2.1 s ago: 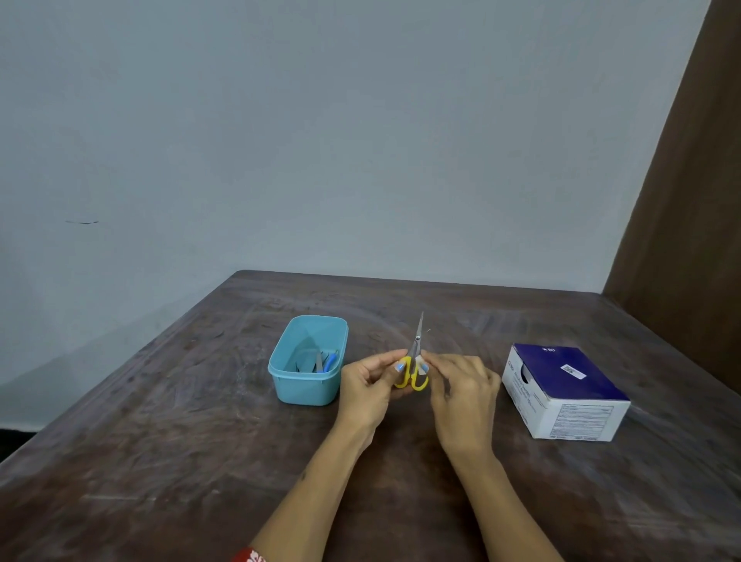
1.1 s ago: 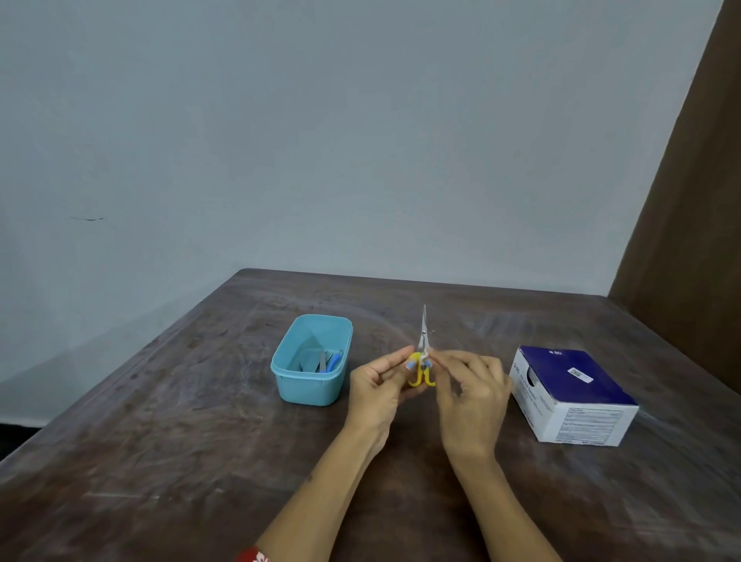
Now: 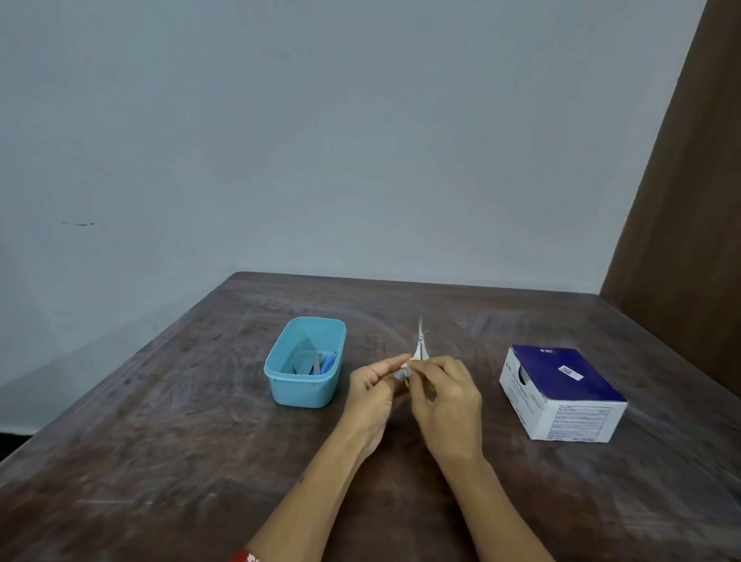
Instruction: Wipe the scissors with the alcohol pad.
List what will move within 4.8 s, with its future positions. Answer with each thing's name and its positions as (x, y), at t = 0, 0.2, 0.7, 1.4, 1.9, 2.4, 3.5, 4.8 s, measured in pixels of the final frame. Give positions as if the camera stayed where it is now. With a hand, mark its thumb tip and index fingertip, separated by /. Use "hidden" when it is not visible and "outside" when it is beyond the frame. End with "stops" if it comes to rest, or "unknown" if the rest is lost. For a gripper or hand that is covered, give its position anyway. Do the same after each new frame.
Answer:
small white alcohol pad: (408, 370) (409, 369) (412, 366) (407, 376) (417, 363) (438, 360) (421, 357) (420, 363)
left hand: (409, 374)/(419, 356) (404, 368)/(411, 352) (408, 372)/(413, 355) (404, 369)/(407, 350) (407, 370)/(410, 351) (402, 365)/(405, 347) (412, 374)/(428, 356) (415, 373)/(429, 361)
right hand: (414, 374)/(411, 365) (408, 383)/(406, 381) (416, 375)/(415, 369) (412, 380)/(412, 375) (417, 378)/(416, 367) (439, 365)/(437, 359) (427, 368)/(425, 357) (427, 369)/(421, 364)

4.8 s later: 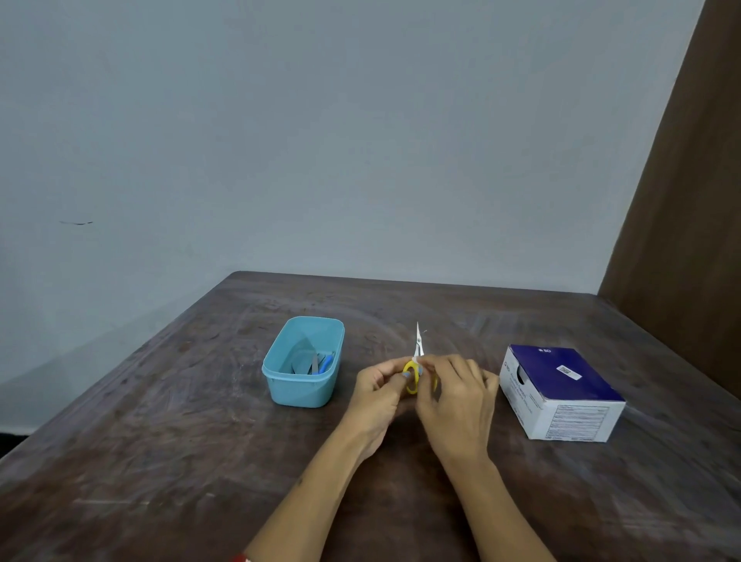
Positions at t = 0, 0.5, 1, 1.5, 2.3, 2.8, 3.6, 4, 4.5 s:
small yellow-handled scissors: (419, 355) (429, 357) (428, 369) (440, 378) (424, 360) (420, 354) (417, 351) stops
small white alcohol pad: (418, 363) (423, 366) (426, 359) (443, 350) (417, 361) (419, 359) (425, 355) (423, 362) (419, 357)
left hand: (414, 373)/(428, 361) (421, 382)/(437, 368) (423, 385)/(439, 374) (428, 393)/(441, 382) (416, 378)/(431, 365) (411, 375)/(425, 363) (412, 370)/(424, 358) (401, 368)/(412, 355) (405, 371)/(418, 358)
right hand: (426, 369)/(420, 364) (430, 369)/(427, 366) (431, 364)/(432, 361) (452, 359)/(450, 354) (432, 363)/(426, 355) (434, 366)/(426, 360) (438, 361)/(430, 359) (421, 378)/(422, 368) (422, 370)/(421, 359)

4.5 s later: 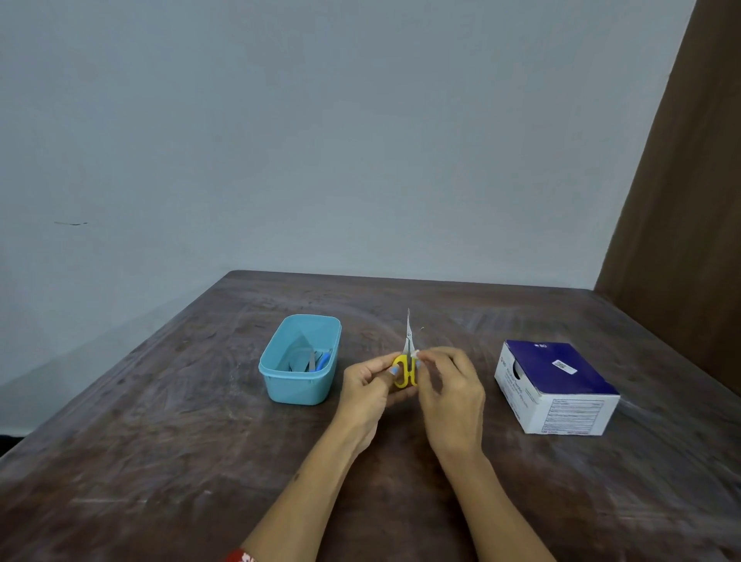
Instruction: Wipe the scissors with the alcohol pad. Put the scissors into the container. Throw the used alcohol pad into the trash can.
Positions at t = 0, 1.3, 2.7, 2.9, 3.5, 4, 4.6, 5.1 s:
small yellow-handled scissors: (409, 349) (406, 349) (431, 370) (437, 372) (305, 342) (309, 352) (315, 367) hidden
small white alcohol pad: (416, 353) (399, 372) (440, 343) (455, 340) (445, 351) (440, 353) (502, 402) outside
left hand: (401, 367)/(414, 355) (395, 372)/(411, 358) (404, 388)/(423, 377) (411, 386)/(427, 376) (286, 338)/(286, 342) (301, 352)/(293, 343) (447, 391)/(458, 357) outside
right hand: (419, 366)/(417, 356) (404, 379)/(409, 377) (444, 353)/(440, 342) (462, 348)/(458, 339) (451, 358)/(448, 349) (446, 361)/(443, 350) (512, 407)/(512, 396) outside

